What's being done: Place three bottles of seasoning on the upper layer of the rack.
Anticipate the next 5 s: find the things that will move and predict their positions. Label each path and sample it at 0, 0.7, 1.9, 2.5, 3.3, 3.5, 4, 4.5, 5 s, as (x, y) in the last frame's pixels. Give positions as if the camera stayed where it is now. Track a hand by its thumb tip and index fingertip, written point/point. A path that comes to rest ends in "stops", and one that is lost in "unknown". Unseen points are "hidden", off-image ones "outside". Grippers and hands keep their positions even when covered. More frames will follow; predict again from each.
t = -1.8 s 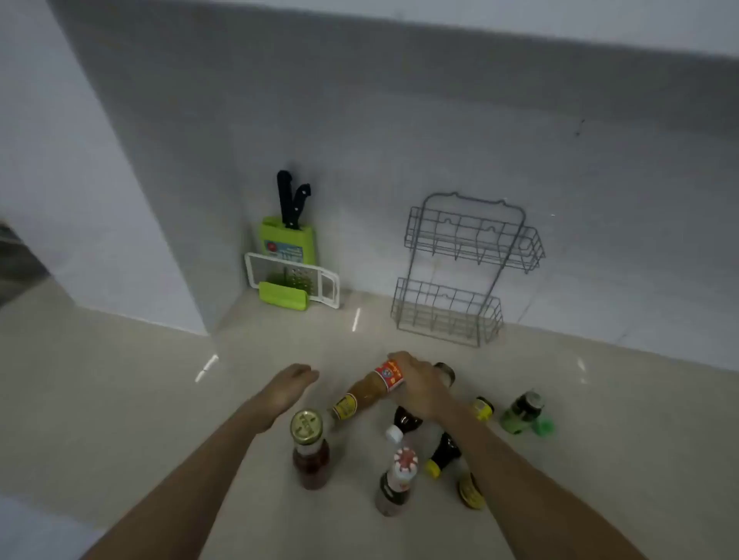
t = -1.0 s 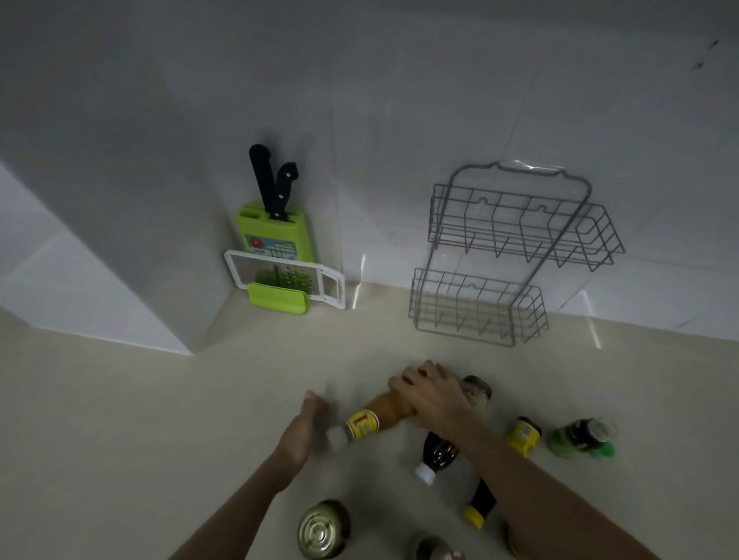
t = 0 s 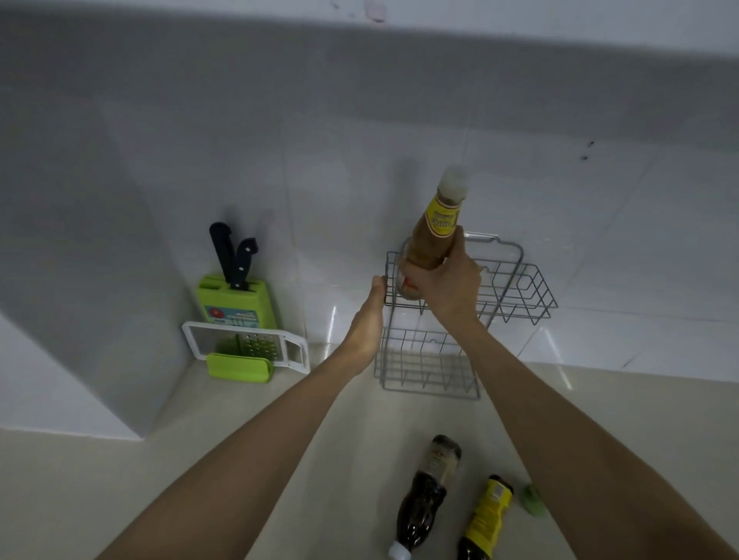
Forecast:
tall brown sauce bottle with red label: (431, 239) (412, 242) stops
dark sauce bottle with white cap: (425, 494) (425, 494) (467, 373) (460, 258) (449, 261) stops
Maggi bottle with yellow cap: (485, 522) (485, 522) (485, 522) (485, 522) (485, 522) (485, 522) (471, 546) (502, 423) (574, 276)
left hand: (375, 276)/(382, 278) (369, 277)/(389, 274) (362, 309)/(364, 301) (425, 261)/(404, 235) (421, 266)/(390, 240) (401, 310)/(376, 286) (425, 421)/(440, 402) (399, 387)/(411, 369) (426, 332)/(435, 291)
right hand: (397, 258)/(434, 239) (379, 262)/(420, 256) (455, 369)/(477, 347) (449, 261)/(469, 227) (437, 265)/(462, 237) (486, 316)/(490, 297) (501, 517)/(472, 497) (491, 445)/(495, 436) (529, 276)/(559, 259)

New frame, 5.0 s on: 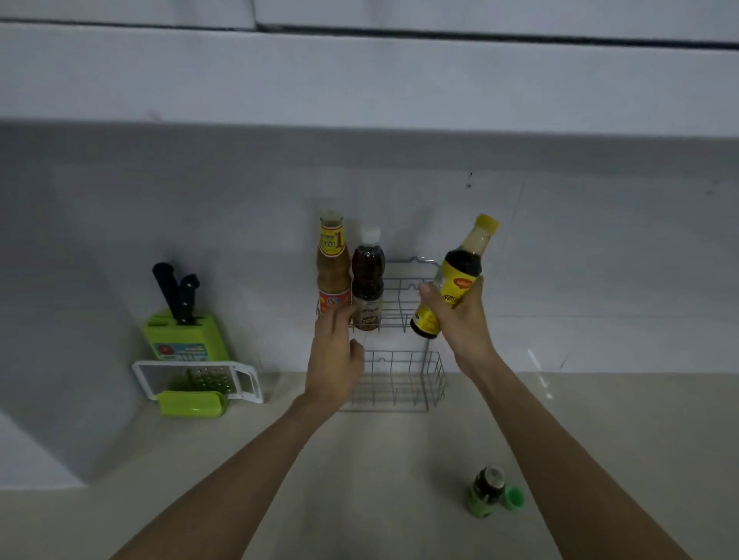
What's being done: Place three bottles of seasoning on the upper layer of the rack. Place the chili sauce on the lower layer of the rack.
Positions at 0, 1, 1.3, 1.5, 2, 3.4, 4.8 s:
Maggi bottle with yellow cap: (454, 281) (395, 285) stops
left hand: (350, 344)/(354, 306) (355, 345)/(327, 284) (354, 346)/(328, 284) (345, 344)/(323, 290) (241, 453)/(254, 420) outside outside
right hand: (423, 284)/(449, 268) (369, 306)/(402, 278) (369, 305)/(401, 282) (373, 314)/(406, 284) (330, 426)/(325, 411) (232, 552)/(195, 523) (198, 516)/(253, 485)

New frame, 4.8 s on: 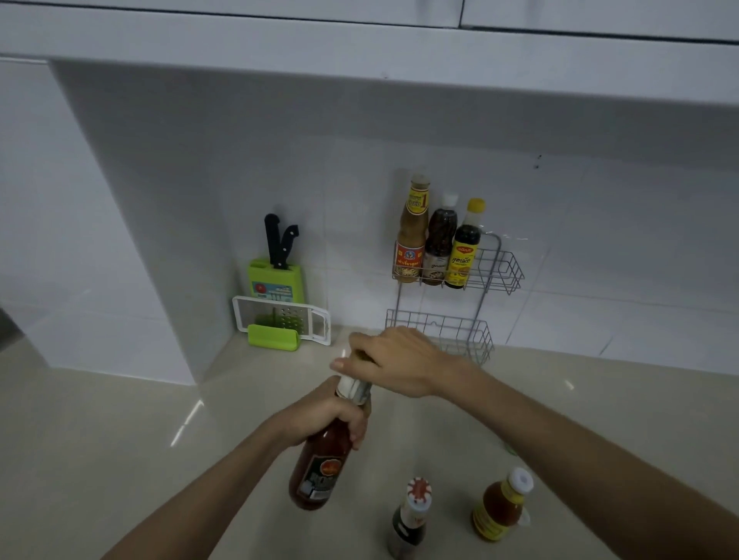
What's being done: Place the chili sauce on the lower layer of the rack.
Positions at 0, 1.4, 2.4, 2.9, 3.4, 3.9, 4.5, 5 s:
red chili sauce bottle with gold cap: (329, 445) (358, 432) (401, 334) (404, 329) (416, 296) (409, 298) (400, 303) (401, 302)
left hand: (359, 434)/(358, 432) (381, 395)/(380, 401) (403, 393)/(378, 368) (407, 392)/(379, 370) (401, 361)/(375, 325) (402, 361)/(379, 327) (398, 361)/(380, 329) (400, 363)/(378, 335)
right hand: (337, 361)/(365, 358) (365, 333)/(367, 343) (385, 326)/(403, 327) (390, 333)/(402, 326) (406, 323)/(418, 303) (398, 325)/(406, 306) (391, 317)/(403, 305) (403, 323)/(413, 308)

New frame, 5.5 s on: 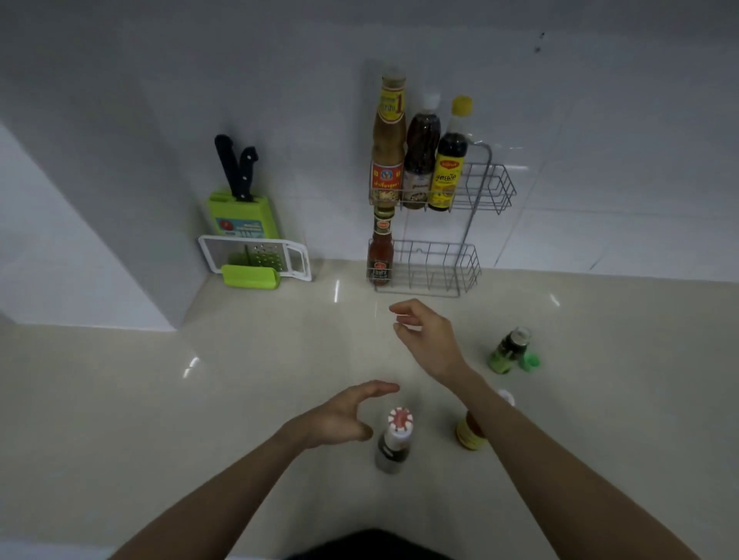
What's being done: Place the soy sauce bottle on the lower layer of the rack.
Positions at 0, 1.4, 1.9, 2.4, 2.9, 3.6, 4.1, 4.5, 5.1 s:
soy sauce bottle with red and white cap: (395, 441) (387, 380) (378, 370) (365, 365) (366, 368) (407, 282) (421, 266) (416, 245) (406, 254)
left hand: (367, 434)/(396, 387) (407, 376)/(411, 373) (408, 367)/(406, 366) (399, 356)/(394, 358) (399, 351)/(395, 355) (424, 352)/(413, 328) (410, 327)/(394, 284) (393, 278)/(373, 241) (387, 285)/(376, 242)
right hand: (398, 325)/(392, 310) (388, 285)/(403, 288) (386, 290)/(416, 292) (390, 275)/(415, 299) (387, 269)/(400, 277) (395, 215)/(409, 228) (414, 279)/(424, 246) (407, 257)/(416, 241) (399, 260)/(408, 237)

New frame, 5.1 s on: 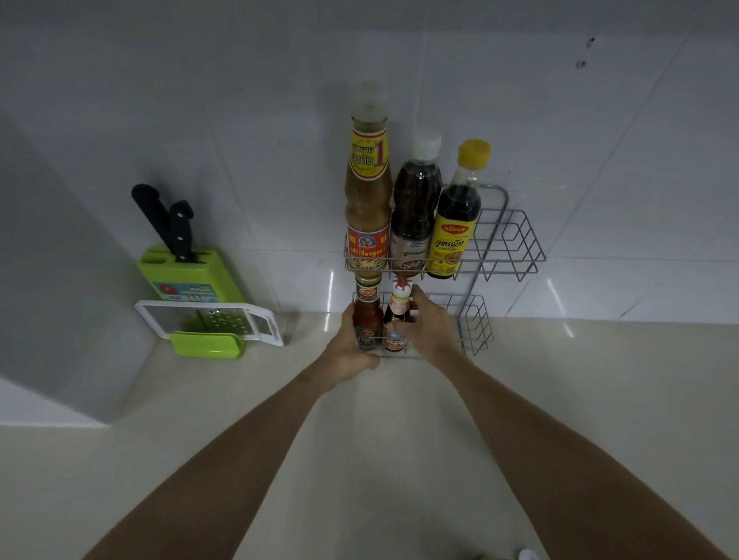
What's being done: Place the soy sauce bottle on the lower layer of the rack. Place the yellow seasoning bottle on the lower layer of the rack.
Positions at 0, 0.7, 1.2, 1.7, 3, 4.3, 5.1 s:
orange sauce bottle with yellow label: outside outside outside outside outside (480, 492) (461, 529)
white bottle cap: outside outside outside outside (609, 541) hidden hidden
left hand: (375, 364)/(360, 303) (374, 366)/(353, 304) (376, 376)/(356, 321) outside/(520, 552) outside (516, 555)/(503, 531) outside/(493, 548)
right hand: (390, 325)/(401, 293) (387, 344)/(399, 305) (414, 345)/(433, 304) (560, 528)/(536, 500) (620, 536)/(622, 528) (532, 449)/(529, 430) (521, 464)/(507, 420)

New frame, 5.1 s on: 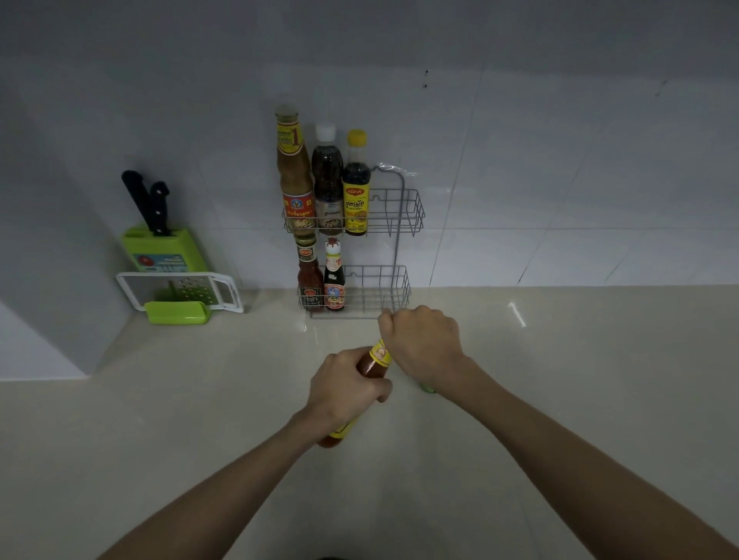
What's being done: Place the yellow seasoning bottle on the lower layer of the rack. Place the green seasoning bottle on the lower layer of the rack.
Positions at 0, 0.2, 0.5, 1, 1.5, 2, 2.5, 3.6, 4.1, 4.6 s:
orange sauce bottle with yellow label: (359, 387) (353, 381) (375, 346) (378, 305) (364, 267) (357, 281) stops
small dark bottle with green label: (432, 375) (432, 375) (432, 375) (432, 375) (432, 375) (432, 375) (432, 375) (423, 359) (404, 361) (404, 361)
green bottle cap: (458, 378) (458, 378) (458, 378) (458, 378) (458, 378) (458, 378) (458, 378) (454, 341) (431, 337) (431, 332)
white bottle cap: hidden (375, 322) (390, 271) (395, 260) (368, 249) (358, 252) stops
left hand: (383, 395)/(374, 385) (380, 377)/(369, 369) (390, 400)/(383, 360) (373, 358)/(357, 315) (348, 294)/(336, 262) (346, 305)/(331, 271) (344, 312)/(327, 271) (435, 371)/(433, 355) (417, 376)/(421, 363) (419, 376)/(423, 363)
right hand: (393, 331)/(386, 307) (351, 317)/(375, 330) (363, 280)/(388, 291) (366, 305)/(377, 285) (354, 277)/(362, 259) (347, 285)/(359, 270) (376, 285)/(373, 264) (458, 355)/(453, 333) (428, 345)/(429, 337) (426, 336)/(422, 323)

